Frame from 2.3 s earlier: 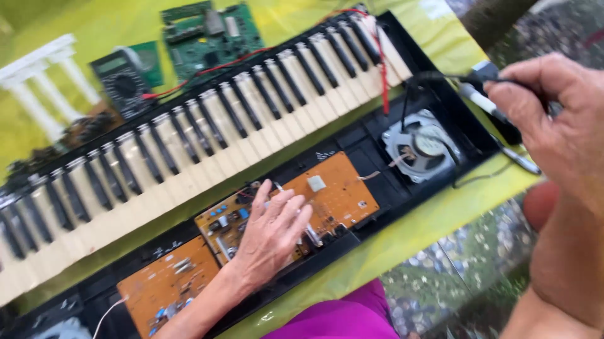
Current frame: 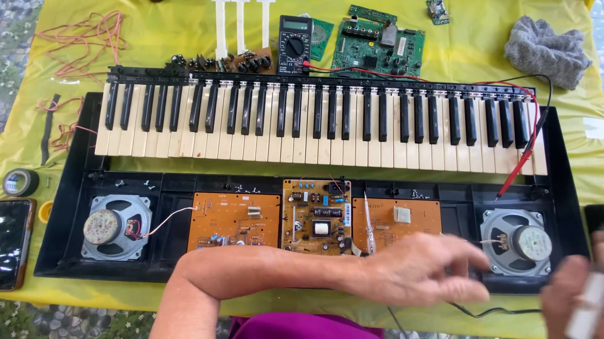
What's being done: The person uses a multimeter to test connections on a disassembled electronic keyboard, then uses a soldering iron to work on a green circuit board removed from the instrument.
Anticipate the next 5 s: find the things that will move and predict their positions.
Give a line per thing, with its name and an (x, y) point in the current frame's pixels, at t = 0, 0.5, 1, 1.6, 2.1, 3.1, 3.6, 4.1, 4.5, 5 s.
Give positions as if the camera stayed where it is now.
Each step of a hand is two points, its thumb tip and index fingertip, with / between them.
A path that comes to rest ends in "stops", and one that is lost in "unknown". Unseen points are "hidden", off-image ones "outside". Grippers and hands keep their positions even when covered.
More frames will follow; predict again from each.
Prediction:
white and grey soldering iron: (587, 306) (399, 239) (339, 214) (331, 202) (328, 216) (253, 214) (227, 200) (343, 229) (376, 278) (357, 195)
left hand: (481, 299)/(487, 271) (392, 230)/(407, 220) (319, 198)/(331, 186) (305, 182)/(321, 174) (301, 201)/(317, 189) (213, 208)/(234, 194) (184, 214)/(198, 192) (304, 230)/(315, 217) (338, 258)/(351, 249) (202, 254)/(200, 239)
right hand: (577, 270)/(581, 262) (385, 243)/(377, 243) (374, 249)/(351, 230) (367, 240)/(352, 252) (363, 251)/(353, 265) (541, 307)/(523, 286) (453, 236)/(456, 228) (401, 320)/(426, 298) (350, 285)/(352, 239) (343, 200)/(340, 182)

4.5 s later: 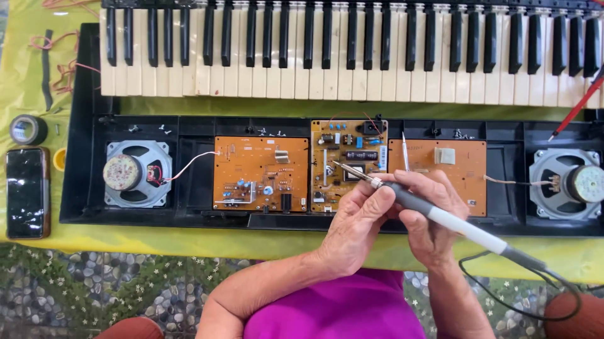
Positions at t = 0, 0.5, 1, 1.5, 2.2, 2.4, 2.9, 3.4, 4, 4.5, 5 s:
white and grey soldering iron: (432, 212) (425, 114) (366, 101) (403, 54) (410, 95) (425, 87) (468, 80) (468, 82) (468, 82) (535, 85) (566, 155)
circuit board with green underside and tan component side: (347, 162) (347, 162) (347, 162) (347, 162) (347, 162) (347, 162) (347, 162) (347, 162) (347, 162) (347, 162) (369, 166)
left hand: (389, 192)/(402, 183) (238, 190)/(234, 175) (261, 196)/(260, 177) (262, 194)/(262, 174) (289, 161)/(292, 154) (294, 161)/(293, 157) (360, 147)/(358, 115) (366, 146)/(363, 110) (351, 127)/(356, 120) (359, 125)/(356, 129) (370, 126)/(367, 129)
right hand: (407, 218)/(403, 172) (407, 120)/(400, 101) (330, 114)/(333, 91) (383, 46)/(375, 46) (357, 93)/(365, 87) (375, 74)/(383, 83) (425, 59)/(430, 83) (426, 58)/(429, 82) (423, 57)/(423, 83) (496, 52)/(489, 69) (534, 124)/(514, 130)

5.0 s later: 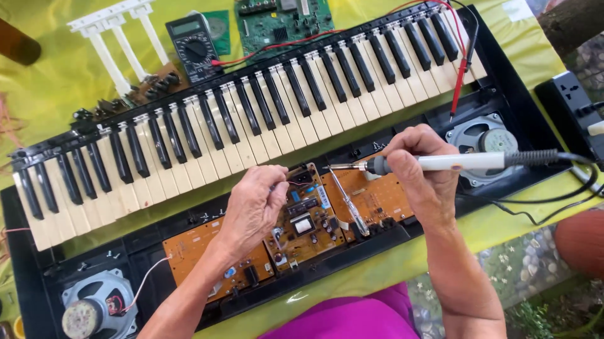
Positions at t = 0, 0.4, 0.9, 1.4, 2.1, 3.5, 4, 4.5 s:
white and grey soldering iron: (429, 163) (454, 184) (453, 186) (460, 186) (382, 200) (366, 195) (322, 208) (377, 170)
circuit board with green underside and tan component side: (300, 218) (303, 224) (306, 230) (305, 230) (331, 195) (324, 166) (283, 182) (272, 194)
left hand: (284, 185)/(285, 187) (303, 195)/(297, 177) (308, 211)/(316, 196) (291, 204)/(303, 195) (310, 173)/(326, 178) (349, 201)/(292, 121) (312, 208)/(256, 136) (267, 203)/(225, 147)
right hand: (392, 149)/(388, 153) (433, 175)/(411, 151) (440, 172)/(429, 150) (437, 164)/(424, 168) (362, 205)/(356, 175) (335, 172)/(340, 164) (291, 204)/(289, 182) (343, 165)/(337, 148)

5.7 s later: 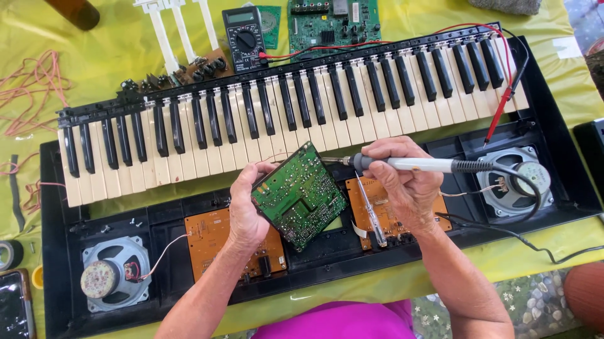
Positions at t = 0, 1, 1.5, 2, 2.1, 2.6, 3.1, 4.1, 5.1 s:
white and grey soldering iron: (406, 164) (387, 193) (373, 207) (372, 217) (370, 217) (371, 222) (370, 222) (376, 219) (380, 219)
left hand: (252, 165)/(274, 169) (248, 162)/(273, 158) (244, 165)/(268, 161) (250, 167)/(270, 162) (250, 167)/(270, 162) (253, 166)/(272, 161) (254, 167)/(274, 162) (257, 168)/(277, 164) (257, 166)/(279, 156)
right hand: (372, 157)/(371, 156) (349, 178)/(349, 170) (337, 191)/(335, 181) (339, 196)/(336, 191) (339, 198)/(336, 194) (340, 202)/(338, 199) (341, 201)/(339, 199) (344, 196)/(342, 195) (348, 194)/(346, 193)

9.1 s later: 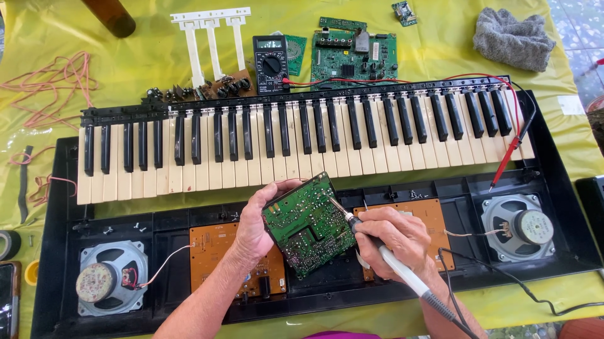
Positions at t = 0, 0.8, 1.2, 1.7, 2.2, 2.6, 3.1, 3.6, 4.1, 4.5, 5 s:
white and grey soldering iron: (388, 255) (388, 256) (385, 259) (382, 260) (384, 245) (380, 225) (390, 222) (357, 254) (379, 259) (378, 261) (379, 264)
right hand: (359, 229)/(359, 229) (357, 231)/(358, 231) (353, 236)/(355, 235) (349, 238)/(351, 235) (343, 238)/(345, 226) (346, 222)/(334, 216) (353, 215)/(352, 205) (318, 244)/(329, 234) (345, 233)/(350, 237) stops

